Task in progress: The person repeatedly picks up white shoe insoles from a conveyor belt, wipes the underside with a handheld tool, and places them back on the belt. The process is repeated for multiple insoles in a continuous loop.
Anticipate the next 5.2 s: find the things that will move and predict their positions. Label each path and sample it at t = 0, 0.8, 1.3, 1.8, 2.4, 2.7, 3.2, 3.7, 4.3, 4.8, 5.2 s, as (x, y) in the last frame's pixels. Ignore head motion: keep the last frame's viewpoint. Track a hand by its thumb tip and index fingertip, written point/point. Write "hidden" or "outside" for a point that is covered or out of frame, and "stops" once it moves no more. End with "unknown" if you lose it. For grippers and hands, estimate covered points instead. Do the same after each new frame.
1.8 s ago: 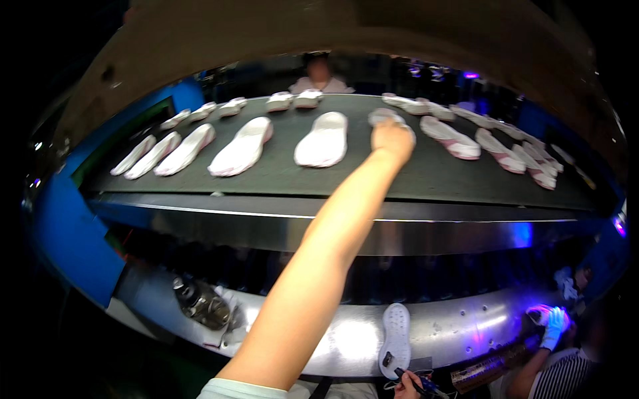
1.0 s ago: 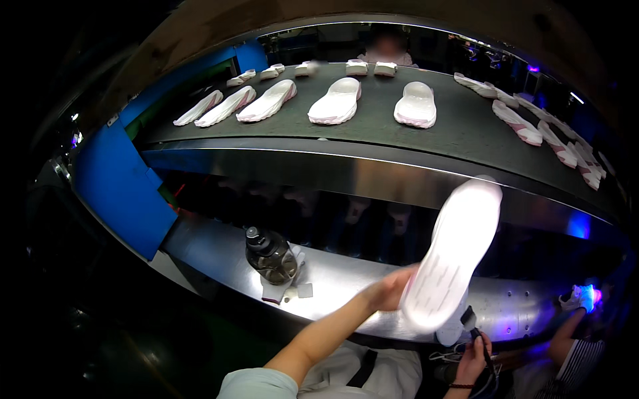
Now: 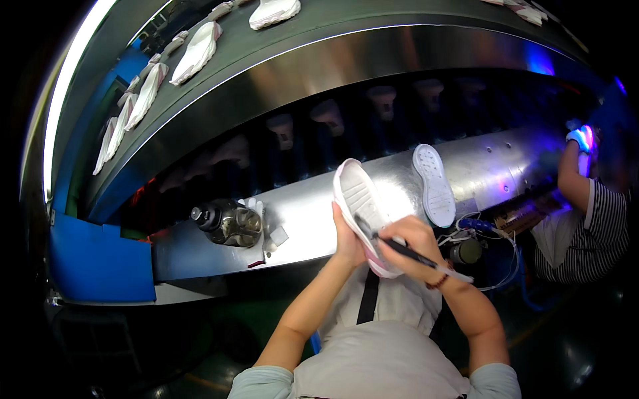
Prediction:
white and pink shoe sole: (365, 217) (371, 218) (344, 191) (361, 172) (395, 180) (395, 216) (382, 223) (363, 211) (369, 217) (346, 193) (372, 164)
black-handled brush: (404, 250) (416, 248) (428, 244) (413, 250) (429, 238) (438, 244) (453, 244) (425, 217) (429, 220) (439, 250) (423, 246)
left hand: (332, 205)/(368, 193) (324, 200)/(376, 182) (289, 191)/(344, 157) (324, 198)/(377, 176) (361, 194)/(387, 190) (366, 218)/(392, 212) (344, 216)/(366, 216) (324, 182)/(363, 165) (318, 184)/(366, 162) (294, 169)/(347, 142) (329, 192)/(375, 170)
right hand: (387, 245)/(388, 235) (407, 258)/(400, 244) (419, 259)/(413, 244) (405, 261)/(402, 246) (418, 260)/(410, 247) (425, 266)/(416, 254) (438, 252)/(433, 241) (418, 225)/(414, 213) (414, 239)/(410, 227) (432, 258)/(427, 245) (421, 253)/(419, 238)

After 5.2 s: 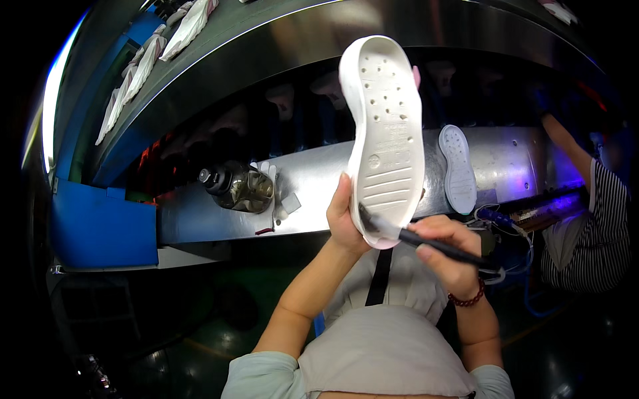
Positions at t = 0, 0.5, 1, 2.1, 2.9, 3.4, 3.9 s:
white and pink shoe sole: (384, 142) (404, 136) (419, 194) (386, 197) (417, 186) outside outside
black-handled brush: (427, 244) (441, 225) (445, 263) (469, 249) (467, 184) (485, 212) (481, 207)
left hand: (332, 171)/(387, 150) (353, 161)/(391, 147) (399, 176)/(414, 192) (349, 182)/(362, 198) (386, 175)/(411, 183) outside outside
right hand: (424, 251)/(424, 235) (432, 244)/(428, 229) (433, 270)/(429, 261) (461, 254)/(457, 247) (457, 185)/(459, 176) (484, 213)/(484, 204) (479, 212)/(481, 200)

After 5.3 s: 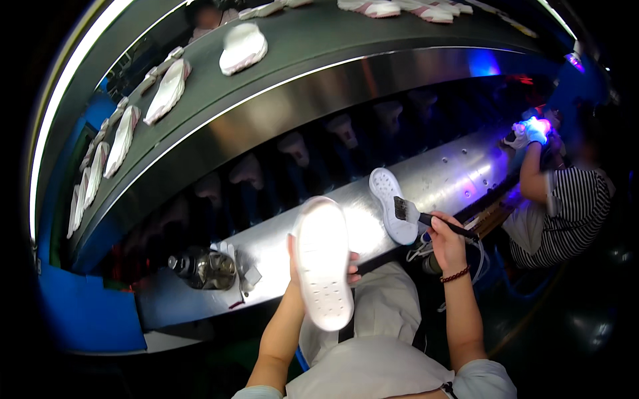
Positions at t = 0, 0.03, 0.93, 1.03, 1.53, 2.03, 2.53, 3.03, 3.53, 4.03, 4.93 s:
white and pink shoe sole: (323, 263) (336, 269) (332, 252) (341, 255) (326, 236) (301, 213) (316, 196) (359, 212) (360, 251) (344, 241) (339, 235)
black-handled brush: (433, 220) (427, 224) (381, 264) (375, 228) (384, 269) (390, 261) (375, 274) (394, 256) (418, 269) (414, 268) (386, 255)
left hand: (290, 238)/(342, 227) (298, 240)/(347, 234) (290, 237)/(333, 222) (297, 239)/(349, 227) (278, 225)/(332, 204) (249, 214)/(305, 181) (283, 220)/(331, 195) (334, 220)/(352, 216) (338, 244)/(358, 242) (305, 227)/(331, 227) (292, 216)/(339, 196)
right hand: (431, 223)/(429, 214) (426, 225)/(424, 215) (367, 274)/(361, 264) (366, 236)/(363, 225) (374, 281)/(363, 271) (385, 274)/(377, 261) (374, 287)/(368, 275) (385, 272)/(376, 263) (405, 281)/(395, 275) (411, 277)/(402, 270) (375, 261)/(372, 250)

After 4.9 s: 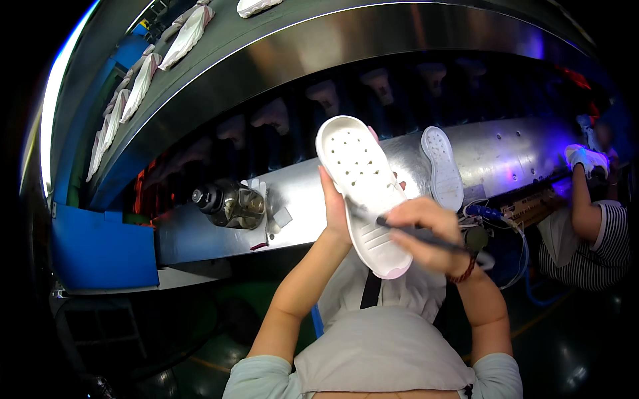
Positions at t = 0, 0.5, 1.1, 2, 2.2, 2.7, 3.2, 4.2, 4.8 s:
white and pink shoe sole: (363, 197) (341, 167) (376, 135) (407, 205) (399, 210) (382, 200) (397, 185) outside outside
black-handled brush: (411, 232) (429, 226) (414, 228) (431, 246) (451, 252) (462, 241) (441, 217) (465, 197) (467, 205)
left hand: (314, 167)/(371, 152) (280, 151)/(346, 123) (321, 173)/(366, 153) (390, 182)/(399, 203) (383, 180)/(392, 203) (355, 175)/(365, 191) (362, 169)/(390, 181) outside outside
right hand: (397, 236)/(397, 223) (428, 235)/(423, 221) (408, 241)/(402, 224) (426, 256)/(416, 250) (436, 260)/(430, 257) (450, 245)/(443, 241) (434, 231)/(428, 216) (468, 198)/(466, 192) (467, 205)/(466, 198)

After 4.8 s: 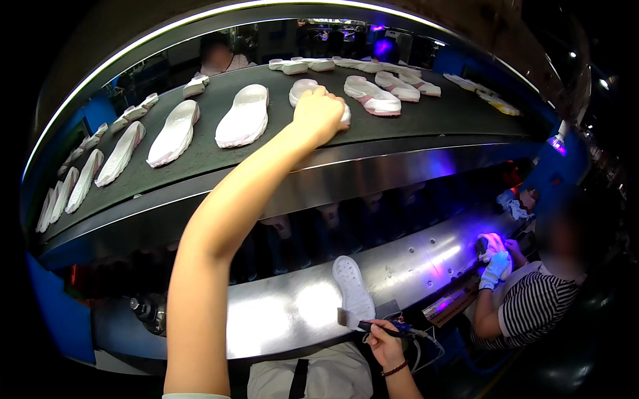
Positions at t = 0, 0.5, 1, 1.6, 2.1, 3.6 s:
white and pink shoe sole: (319, 103) (320, 177) (307, 334) (285, 321) (297, 332) (291, 278)
black-handled brush: (373, 327) (391, 308) (347, 321) (333, 360) (334, 353) (336, 348)
left hand: (342, 125)/(336, 108) (302, 230)/(310, 199) (269, 319)/(321, 320) (255, 308)/(290, 299) (258, 311)/(301, 302) (254, 301)/(299, 287)
right hand: (374, 327)/(372, 322) (390, 313)/(392, 302) (342, 322)/(341, 316) (314, 361)/(313, 354) (322, 366)/(315, 355) (329, 361)/(322, 348)

